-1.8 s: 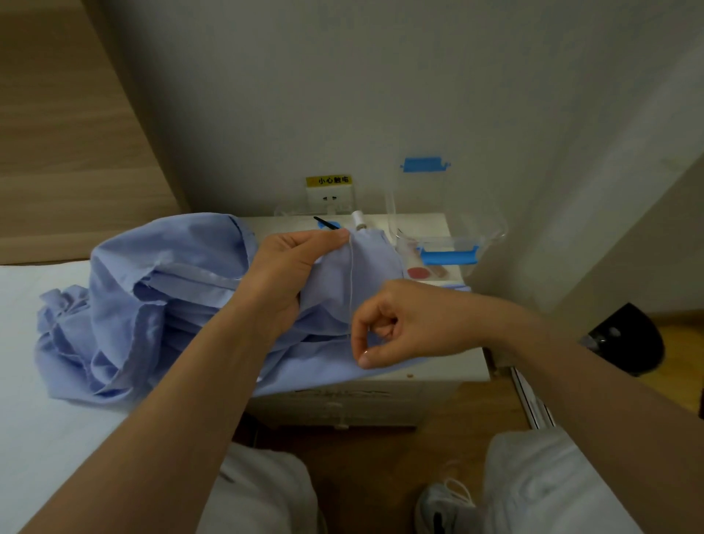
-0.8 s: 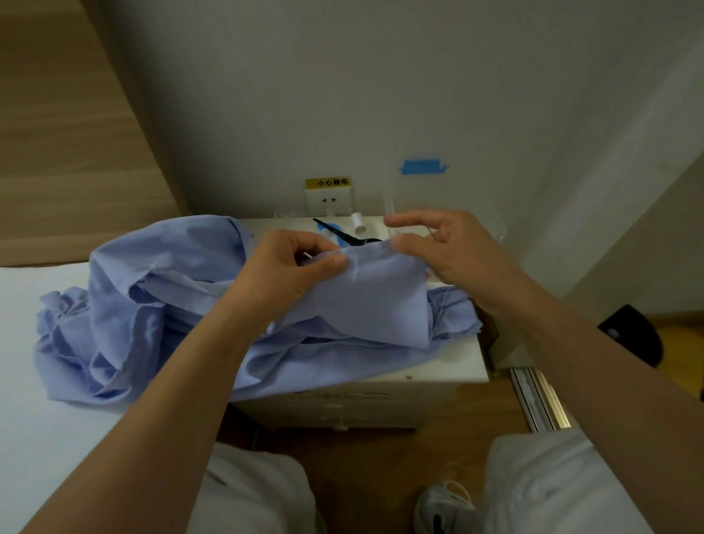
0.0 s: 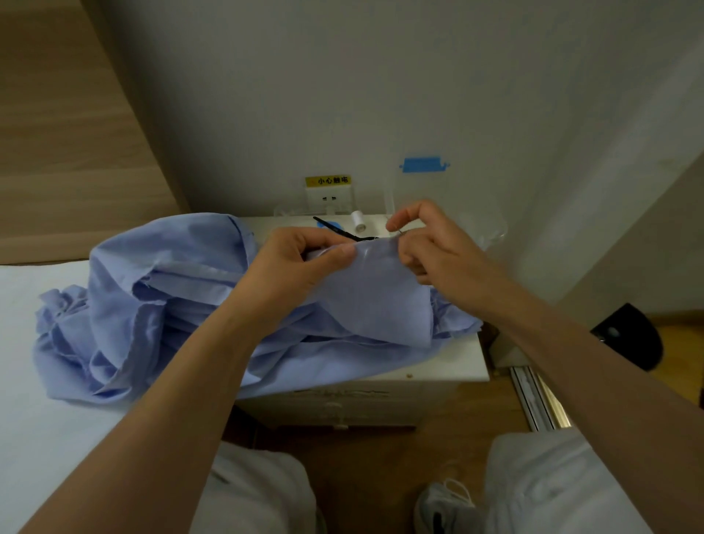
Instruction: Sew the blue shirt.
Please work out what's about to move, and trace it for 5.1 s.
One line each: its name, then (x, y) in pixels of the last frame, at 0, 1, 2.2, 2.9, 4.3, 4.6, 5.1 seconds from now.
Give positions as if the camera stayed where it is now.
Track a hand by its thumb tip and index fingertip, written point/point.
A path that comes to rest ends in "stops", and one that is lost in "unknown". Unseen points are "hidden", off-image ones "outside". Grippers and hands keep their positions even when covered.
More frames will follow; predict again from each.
sewing needle with white thread: (405, 251) (378, 254) (374, 255) (372, 253) (362, 248) (348, 252) (362, 254)
left hand: (353, 248)/(365, 255) (355, 250)/(366, 257) (352, 252)/(356, 264) (353, 259)/(370, 265) (357, 259)/(370, 265) (361, 257)/(370, 264) (371, 264)/(372, 274)
right hand: (404, 238)/(388, 230) (395, 251)/(370, 238) (388, 251)/(377, 257) (383, 255)/(377, 261) (377, 247)/(374, 239) (375, 243)/(377, 232) (365, 245)/(365, 243)

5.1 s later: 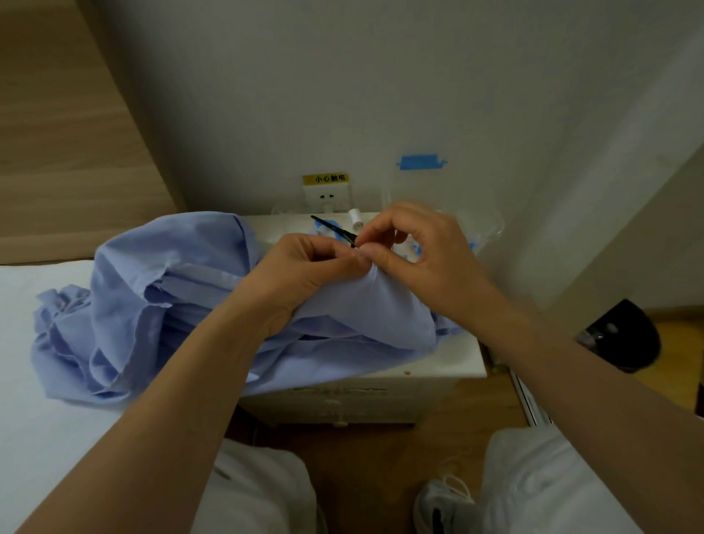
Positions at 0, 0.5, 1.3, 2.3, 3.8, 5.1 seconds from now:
sewing needle with white thread: (359, 251) hidden hidden (340, 349) hidden (376, 259)
left hand: (368, 262)/(369, 271) (358, 254)/(365, 264) (334, 228)/(346, 236) (341, 230)/(348, 234) (361, 253)/(363, 253) (355, 249)/(364, 252)
right hand: (361, 242)/(361, 241) (350, 253)/(351, 259) (343, 299)/(346, 304) (336, 346)/(341, 346) (366, 250)/(365, 256) (391, 252)/(369, 248)

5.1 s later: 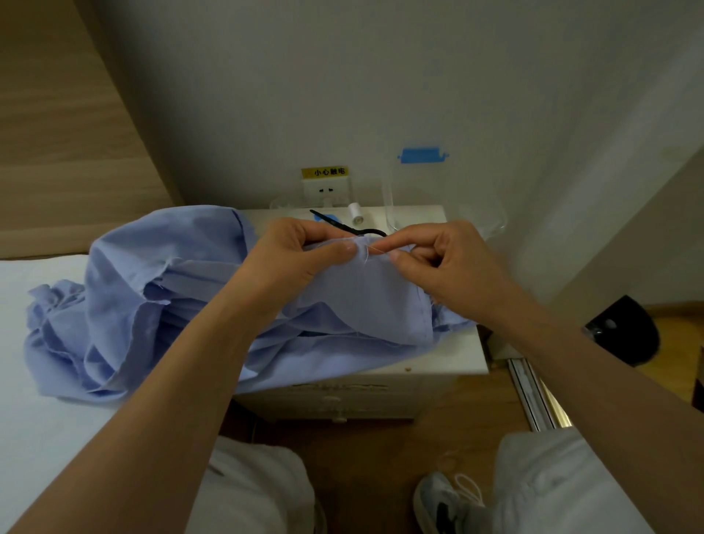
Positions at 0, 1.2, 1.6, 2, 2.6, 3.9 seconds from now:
sewing needle with white thread: (377, 254) (375, 262) (375, 255) (377, 256) (372, 258) (351, 254)
left hand: (356, 244)/(365, 247) (355, 250)/(357, 251) (350, 247)/(356, 246) (352, 250)/(362, 257) (350, 258)/(363, 264) (362, 255)/(364, 270)
right hand: (393, 247)/(371, 243) (390, 265)/(371, 261) (384, 255)/(370, 258) (389, 255)/(373, 253) (390, 259)/(372, 258) (380, 252)/(371, 241)

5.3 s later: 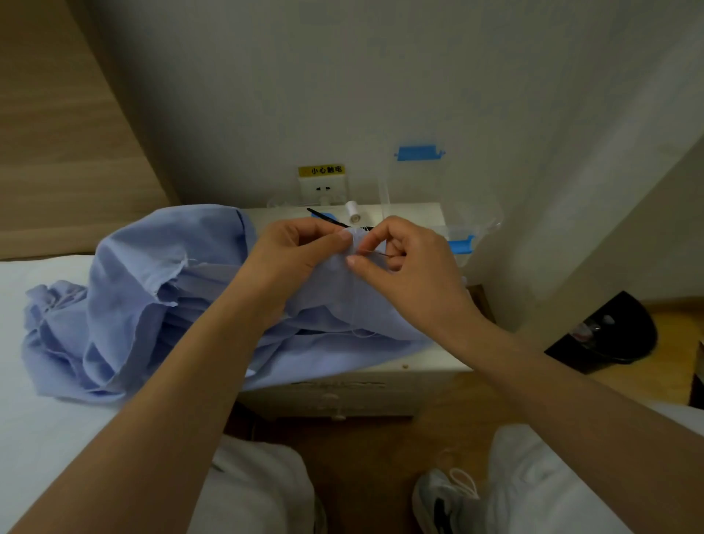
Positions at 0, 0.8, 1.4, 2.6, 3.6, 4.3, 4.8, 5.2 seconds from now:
sewing needle with white thread: (374, 252) (339, 343) hidden hidden hidden (366, 253) stops
left hand: (346, 232)/(355, 241) (343, 232)/(351, 242) (341, 247)/(339, 261) (331, 245)/(339, 256) (347, 249)/(351, 255) (341, 243)/(350, 248) stops
right hand: (349, 255)/(365, 254) (336, 342)/(338, 340) (379, 246)/(385, 262) (365, 249)/(371, 255) (356, 251)/(360, 258) (379, 250)/(364, 251) (383, 256)/(358, 249) (383, 257)/(356, 252)

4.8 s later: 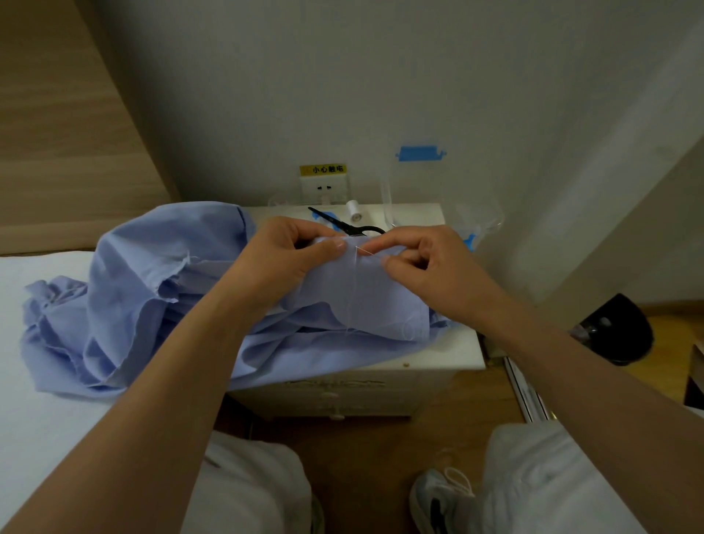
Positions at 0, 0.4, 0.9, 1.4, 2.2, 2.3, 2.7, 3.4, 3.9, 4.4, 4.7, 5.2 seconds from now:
sewing needle with white thread: (366, 252) (366, 254) (368, 264) (369, 266) (368, 260) (367, 259) (370, 258) (368, 258) (358, 249) (351, 246) (343, 243) (343, 269)
left hand: (344, 238)/(355, 244) (344, 240)/(352, 245) (348, 246)/(355, 253) (352, 251)/(352, 255) (344, 249)/(346, 255) (342, 247)/(345, 255) (344, 250)/(346, 261) (351, 253)/(356, 269) (354, 245)/(361, 261) (356, 247)/(365, 262) (361, 242)/(361, 261) (354, 241)/(360, 270)
right hand: (385, 254)/(360, 247) (385, 255)/(359, 249) (382, 267)/(356, 248) (377, 266)/(376, 274) (379, 260)/(363, 257) (379, 260)/(363, 256) (386, 258)/(363, 255) (382, 255)/(365, 260) (371, 252)/(368, 252) (375, 247)/(364, 241) (374, 240)/(373, 226) (342, 262)/(345, 261)

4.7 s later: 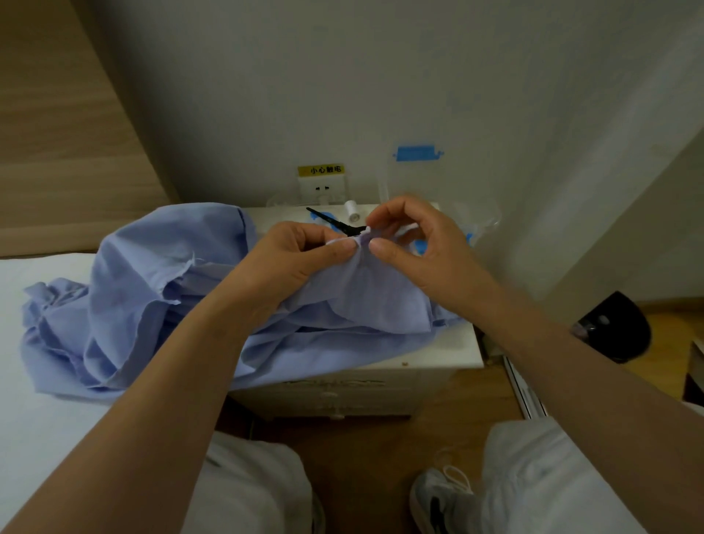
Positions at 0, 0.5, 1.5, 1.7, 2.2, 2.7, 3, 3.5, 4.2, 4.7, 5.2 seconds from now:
sewing needle with white thread: (341, 243) (341, 269) (379, 248) (350, 260) (338, 340) hidden hidden hidden (364, 243) (363, 247) (367, 258)
left hand: (358, 242)/(358, 261) (352, 241)/(358, 269) (345, 233)/(354, 252) (339, 230)/(349, 250) (338, 228)/(344, 249) (351, 237)/(358, 250) (342, 234)/(344, 251) (346, 236)/(352, 245) (342, 232)/(352, 238) (341, 234)/(351, 243) (345, 241)/(350, 248)
right hand: (371, 240)/(371, 226) (340, 262)/(343, 261) (346, 249)/(362, 254) (341, 263)/(348, 268) (330, 355)/(333, 353) (361, 239)/(356, 229) (367, 238)/(371, 246) (367, 236)/(368, 240) (377, 238)/(359, 234) (377, 246)/(357, 241) (380, 257)/(359, 246)

